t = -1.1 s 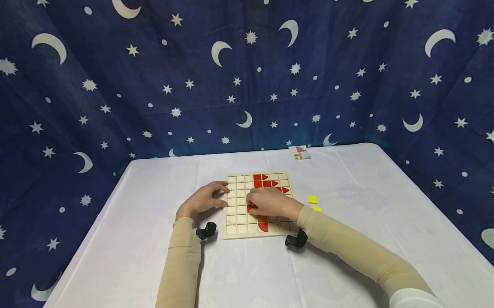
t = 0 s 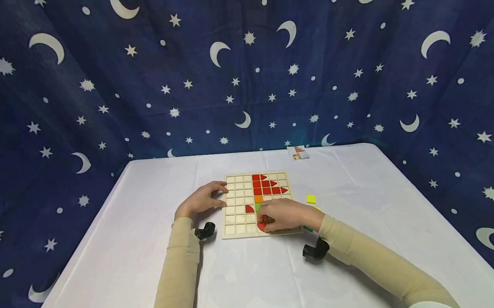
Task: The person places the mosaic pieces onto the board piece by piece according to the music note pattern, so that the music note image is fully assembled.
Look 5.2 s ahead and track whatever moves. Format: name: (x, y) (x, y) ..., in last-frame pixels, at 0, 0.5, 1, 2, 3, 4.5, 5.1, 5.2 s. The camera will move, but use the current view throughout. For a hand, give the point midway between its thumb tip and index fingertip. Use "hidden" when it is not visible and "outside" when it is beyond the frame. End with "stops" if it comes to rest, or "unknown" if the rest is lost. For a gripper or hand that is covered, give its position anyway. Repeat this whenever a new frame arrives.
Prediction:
right hand: (265, 229) (267, 227) (265, 225) (265, 226) (266, 229) (264, 229) (264, 226) (266, 217)

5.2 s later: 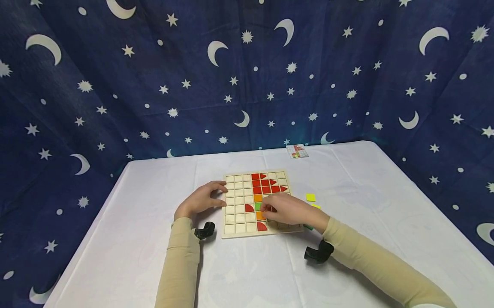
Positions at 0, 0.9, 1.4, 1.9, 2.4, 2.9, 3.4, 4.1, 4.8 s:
right hand: (265, 216) (265, 230) (264, 230) (264, 229) (263, 228) (264, 230) (262, 227) (263, 234) (261, 232)

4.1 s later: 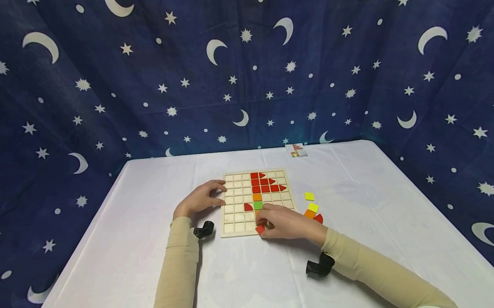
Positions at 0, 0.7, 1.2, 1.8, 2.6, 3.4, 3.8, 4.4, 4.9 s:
red quarter-circle tile: (260, 229) (261, 226) (263, 221) (264, 220) (262, 222) stops

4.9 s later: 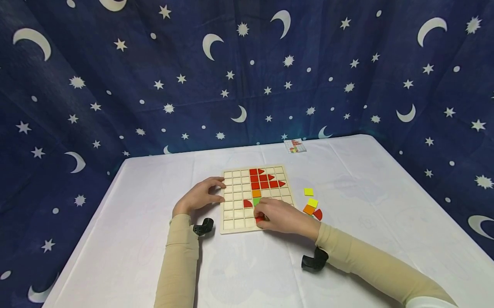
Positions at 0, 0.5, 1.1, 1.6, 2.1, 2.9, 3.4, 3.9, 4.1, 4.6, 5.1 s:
red quarter-circle tile: (318, 214) (318, 214) (318, 214) (318, 214) (318, 214) (318, 206) (317, 193) (317, 184) stops
right hand: (260, 223) (267, 210) (259, 223) (298, 167) (310, 182) (322, 210) (319, 196) (318, 187) stops

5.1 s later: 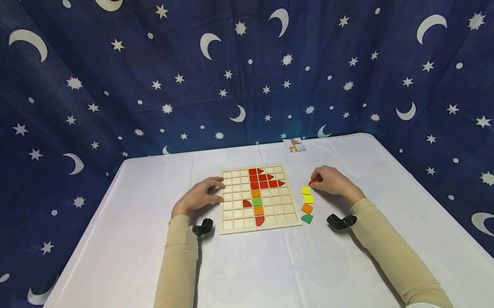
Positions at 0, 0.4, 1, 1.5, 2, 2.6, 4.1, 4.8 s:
red quarter-circle tile: (313, 182) (310, 183) (242, 201) (238, 203) stops
right hand: (315, 185) (313, 184) (244, 202) (237, 205) (238, 207) (240, 201) (308, 192) (308, 191)

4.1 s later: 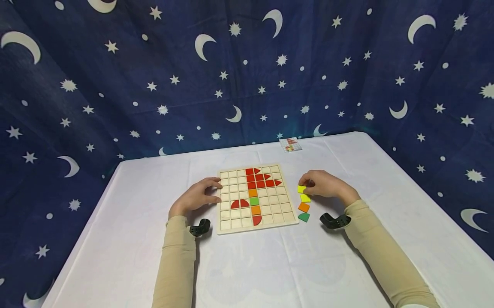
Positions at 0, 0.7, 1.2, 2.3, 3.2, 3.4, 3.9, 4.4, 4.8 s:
yellow square tile: (302, 189) (301, 188) (270, 190) (244, 211) stops
orange square tile: (303, 207) (303, 207) (303, 207) (303, 207) (303, 207) (303, 207) (299, 199) (298, 192) (298, 190)
right hand: (305, 191) (304, 190) (273, 193) (248, 210) (308, 203) (307, 208) (300, 200) (300, 196) (301, 194)

